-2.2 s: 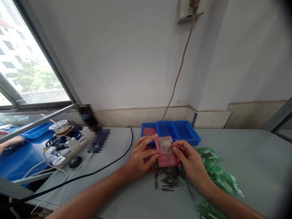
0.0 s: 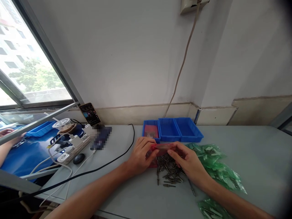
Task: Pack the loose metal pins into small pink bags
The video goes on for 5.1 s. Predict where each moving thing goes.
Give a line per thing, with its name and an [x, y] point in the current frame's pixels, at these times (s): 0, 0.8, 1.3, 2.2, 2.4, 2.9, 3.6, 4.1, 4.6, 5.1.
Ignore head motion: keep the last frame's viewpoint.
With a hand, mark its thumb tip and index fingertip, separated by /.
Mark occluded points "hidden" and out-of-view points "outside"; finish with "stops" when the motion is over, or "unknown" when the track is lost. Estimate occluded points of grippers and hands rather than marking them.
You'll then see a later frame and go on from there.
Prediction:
small pink bag of metal pins: [163, 147] [163, 153] [162, 153] [164, 153] [164, 152] [164, 156] [166, 151] [168, 147] [165, 143] [163, 150]
left hand: [157, 150]/[158, 148] [159, 154]/[157, 151] [159, 154]/[160, 152] [162, 156]/[159, 154] [162, 156]/[162, 155] [163, 155]/[166, 153] [158, 150]/[161, 151] [157, 154]/[164, 148] [153, 150]/[163, 144] [153, 151]/[162, 147]
right hand: [168, 149]/[167, 151] [167, 152]/[172, 158] [166, 153]/[169, 158] [166, 154]/[165, 154] [167, 154]/[167, 159] [168, 154]/[169, 159] [172, 146]/[173, 145] [177, 142]/[171, 147] [173, 145]/[171, 151] [171, 146]/[171, 140]

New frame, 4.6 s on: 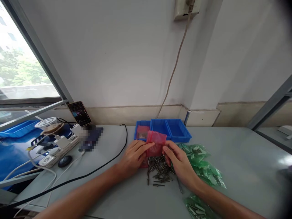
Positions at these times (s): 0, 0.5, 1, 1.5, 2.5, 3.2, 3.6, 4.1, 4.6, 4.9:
small pink bag of metal pins: [156, 144] [154, 150] [156, 152] [154, 150] [154, 150] [151, 143] [153, 145] [153, 150] [158, 152] [158, 152]
left hand: [144, 150]/[154, 144] [144, 151]/[153, 147] [146, 151]/[152, 149] [147, 150]/[152, 147] [143, 150]/[151, 146] [145, 144]/[147, 144] [143, 148]/[148, 141] [146, 148]/[146, 150] [151, 161]/[153, 158] [147, 155]/[154, 151]
right hand: [164, 145]/[161, 151] [161, 146]/[162, 140] [160, 149]/[157, 151] [162, 146]/[157, 149] [161, 146]/[161, 152] [164, 144]/[157, 151] [161, 148]/[156, 147] [159, 150]/[159, 153] [162, 146]/[159, 147] [163, 145]/[161, 139]

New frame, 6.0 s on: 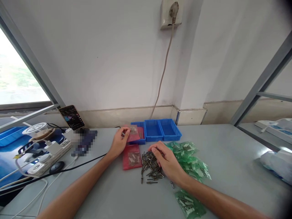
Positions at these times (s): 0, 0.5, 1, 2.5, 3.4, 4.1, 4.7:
small pink bag of metal pins: [132, 156] [132, 156] [130, 159] [128, 152] [141, 145] [142, 143] [136, 143]
left hand: [129, 130]/[130, 130] [135, 136]/[135, 132] [139, 142]/[141, 139] [137, 141]/[136, 131] [142, 151]/[142, 152] [136, 151]/[148, 145] [137, 147]/[140, 147]
right hand: [153, 147]/[149, 152] [150, 151]/[147, 158] [147, 160]/[144, 165] [149, 161]/[138, 154] [154, 146]/[156, 142] [157, 142]/[156, 146] [155, 147]/[148, 152]

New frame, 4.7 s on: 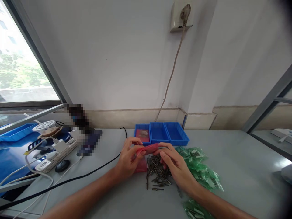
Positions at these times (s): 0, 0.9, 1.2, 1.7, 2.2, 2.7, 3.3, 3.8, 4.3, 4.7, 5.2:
small pink bag of metal pins: [150, 149] [155, 156] [156, 160] [155, 147] [150, 148] [150, 152] [152, 156] [156, 154] [154, 154] [149, 156] [149, 159]
left hand: [143, 150]/[146, 150] [144, 154]/[151, 154] [148, 157]/[152, 158] [142, 155]/[154, 149] [143, 151]/[149, 147] [143, 150]/[144, 149] [143, 151]/[146, 156] [144, 161]/[156, 156] [146, 154]/[150, 152] [144, 149]/[143, 153] [144, 149]/[145, 158]
right hand: [162, 151]/[155, 156] [161, 150]/[160, 152] [161, 148]/[163, 146] [162, 147]/[163, 156] [164, 150]/[160, 162] [162, 153]/[153, 153] [160, 154]/[157, 153] [163, 148]/[164, 150] [158, 153]/[158, 146] [158, 159]/[157, 145] [160, 156]/[155, 154]

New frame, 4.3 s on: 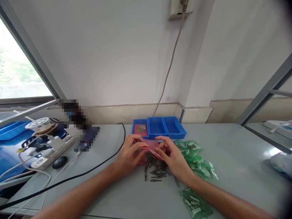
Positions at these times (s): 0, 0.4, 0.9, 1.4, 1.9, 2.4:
small pink bag of metal pins: [152, 147] [147, 150] [148, 152] [150, 141] [140, 129] [141, 129]
left hand: [144, 148]/[148, 146] [143, 143]/[142, 148] [142, 143]/[143, 152] [148, 149]/[150, 147] [136, 135]/[138, 130] [139, 139]/[140, 132]
right hand: [156, 147]/[156, 140] [156, 152]/[155, 139] [158, 150]/[153, 147] [159, 144]/[158, 141] [158, 145]/[157, 139] [155, 153]/[152, 152]

